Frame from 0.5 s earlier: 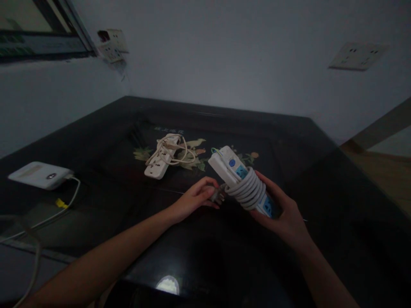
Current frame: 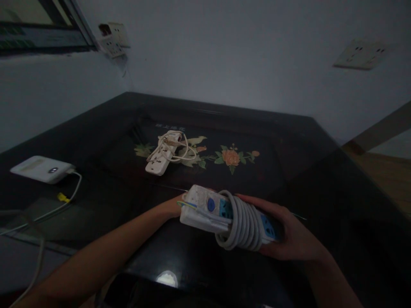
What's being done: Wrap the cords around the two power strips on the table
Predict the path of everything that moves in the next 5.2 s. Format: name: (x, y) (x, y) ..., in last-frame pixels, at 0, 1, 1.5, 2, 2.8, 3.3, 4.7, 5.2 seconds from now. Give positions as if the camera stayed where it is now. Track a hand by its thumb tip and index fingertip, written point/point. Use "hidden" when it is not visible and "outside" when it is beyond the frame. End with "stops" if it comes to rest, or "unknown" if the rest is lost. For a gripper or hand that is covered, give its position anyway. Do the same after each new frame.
white power strip with blue sockets and grey cord: (231, 221) (270, 179) (260, 187) (258, 220) (332, 166) (266, 199) (237, 242) (337, 168)
left hand: (213, 204)/(212, 202) (211, 201)/(223, 220) (212, 219)/(238, 231) (210, 178)/(210, 176) (218, 230)/(241, 230) (259, 190)/(267, 168) (268, 194)/(273, 180) (229, 130)/(223, 129)
right hand: (253, 247)/(240, 197) (281, 212)/(282, 170) (271, 228)/(275, 178) (283, 251)/(270, 196) (332, 194)/(339, 162) (300, 251)/(287, 183) unknown

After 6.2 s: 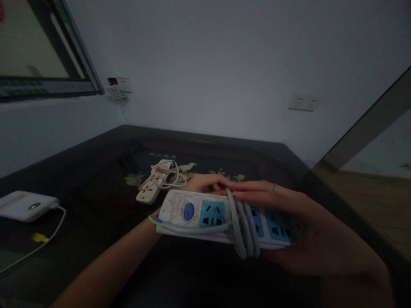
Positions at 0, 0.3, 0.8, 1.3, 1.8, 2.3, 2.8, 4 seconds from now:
white power strip with blue sockets and grey cord: (230, 220) (267, 214) (273, 166) (224, 240) (283, 175) (232, 204) (268, 225) (239, 160)
left hand: (229, 193)/(229, 194) (212, 177)/(208, 174) (247, 241)/(253, 224) (236, 193)/(231, 199) (226, 189)/(223, 181) (261, 275)/(246, 278) (220, 172)/(217, 175) (241, 195)/(248, 174)
right hand: (257, 243)/(234, 196) (286, 234)/(262, 190) (283, 190)/(286, 150) (263, 261)/(242, 214) (288, 190)/(284, 162) (261, 233)/(251, 195) (287, 248)/(268, 200) (247, 191)/(252, 156)

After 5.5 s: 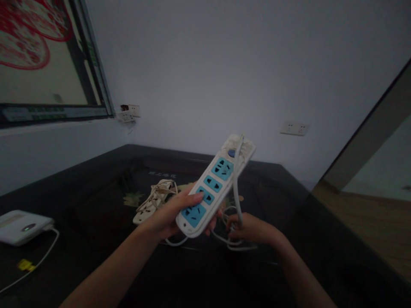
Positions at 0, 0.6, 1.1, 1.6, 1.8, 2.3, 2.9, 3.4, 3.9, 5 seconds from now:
white power strip with blue sockets and grey cord: (214, 185) (210, 179) (218, 187) (215, 187) (216, 189) (221, 197) (225, 211) (250, 252) (232, 207) (222, 201)
left hand: (204, 195)/(217, 192) (208, 192)/(211, 180) (217, 196)/(218, 189) (212, 209)/(215, 186) (213, 220)/(218, 192) (218, 212)/(221, 197) (216, 223)/(225, 204) (221, 266)/(243, 237) (223, 218)/(228, 198) (214, 210)/(220, 194)
right hand: (235, 233)/(231, 230) (247, 205)/(248, 206) (223, 216)/(217, 216) (267, 233)/(265, 227) (267, 244)/(264, 237) (259, 212)/(258, 211) (264, 196)/(252, 195) (250, 216)/(247, 217) (242, 218)/(234, 207) (241, 221)/(242, 226)

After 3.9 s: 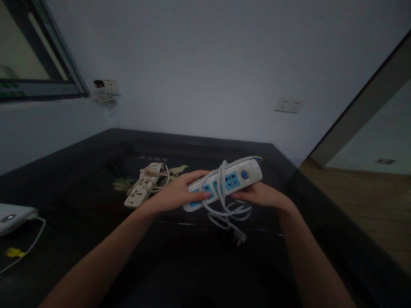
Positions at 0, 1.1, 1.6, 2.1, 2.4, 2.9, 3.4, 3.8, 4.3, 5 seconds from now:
white power strip with blue sockets and grey cord: (222, 185) (212, 180) (214, 188) (208, 181) (206, 167) (204, 166) (201, 164) (194, 158) (185, 151) (192, 155)
left hand: (212, 195)/(217, 176) (204, 188)/(210, 174) (208, 193)/(213, 183) (203, 184)/(208, 177) (197, 172)/(204, 168) (196, 173)/(201, 164) (195, 173)/(197, 162) (192, 166)/(190, 161) (187, 159)/(184, 156) (190, 161)/(191, 159)
right hand: (232, 195)/(224, 185) (231, 197)/(232, 201) unknown

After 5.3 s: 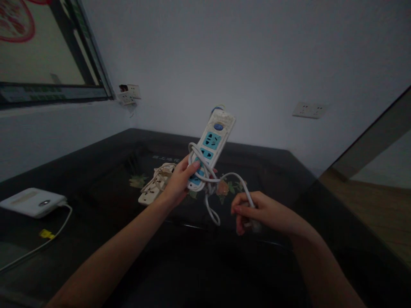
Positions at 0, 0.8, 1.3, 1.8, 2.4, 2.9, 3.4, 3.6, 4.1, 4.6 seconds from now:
white power strip with blue sockets and grey cord: (209, 151) (238, 170) (228, 172) (219, 163) (223, 170) (222, 176) (226, 182) (229, 178) (232, 184) (236, 184)
left hand: (202, 161)/(206, 156) (217, 184)/(222, 169) (217, 175)/(221, 169) (209, 164)/(214, 160) (212, 171)/(216, 165) (210, 176)/(217, 176) (211, 183)/(218, 173) (211, 182)/(216, 172) (210, 189)/(217, 179) (214, 189)/(221, 177)
right hand: (232, 208)/(234, 216) (224, 186)/(224, 184) (273, 166)/(273, 154) (266, 175)/(259, 161) (267, 176)/(260, 158) (266, 175)/(262, 159) (260, 183)/(249, 168) (266, 184)/(253, 168) (266, 183)/(263, 160) (241, 195)/(243, 188)

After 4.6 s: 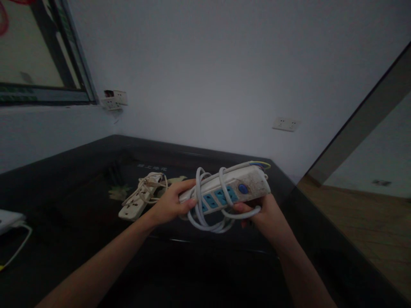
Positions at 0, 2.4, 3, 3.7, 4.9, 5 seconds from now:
white power strip with blue sockets and grey cord: (222, 194) (222, 241) (183, 188) (165, 196) (158, 206) (158, 206)
left hand: (200, 200)/(208, 187) (226, 231)/(222, 238) (185, 191)/(184, 191) (166, 197)/(169, 198) (152, 238)/(159, 216) (149, 237)/(158, 219)
right hand: (226, 205)/(229, 198) (224, 198)/(222, 189) (226, 196)/(222, 191) (215, 207)/(212, 202) (177, 235)/(172, 228) (171, 235)/(167, 229)

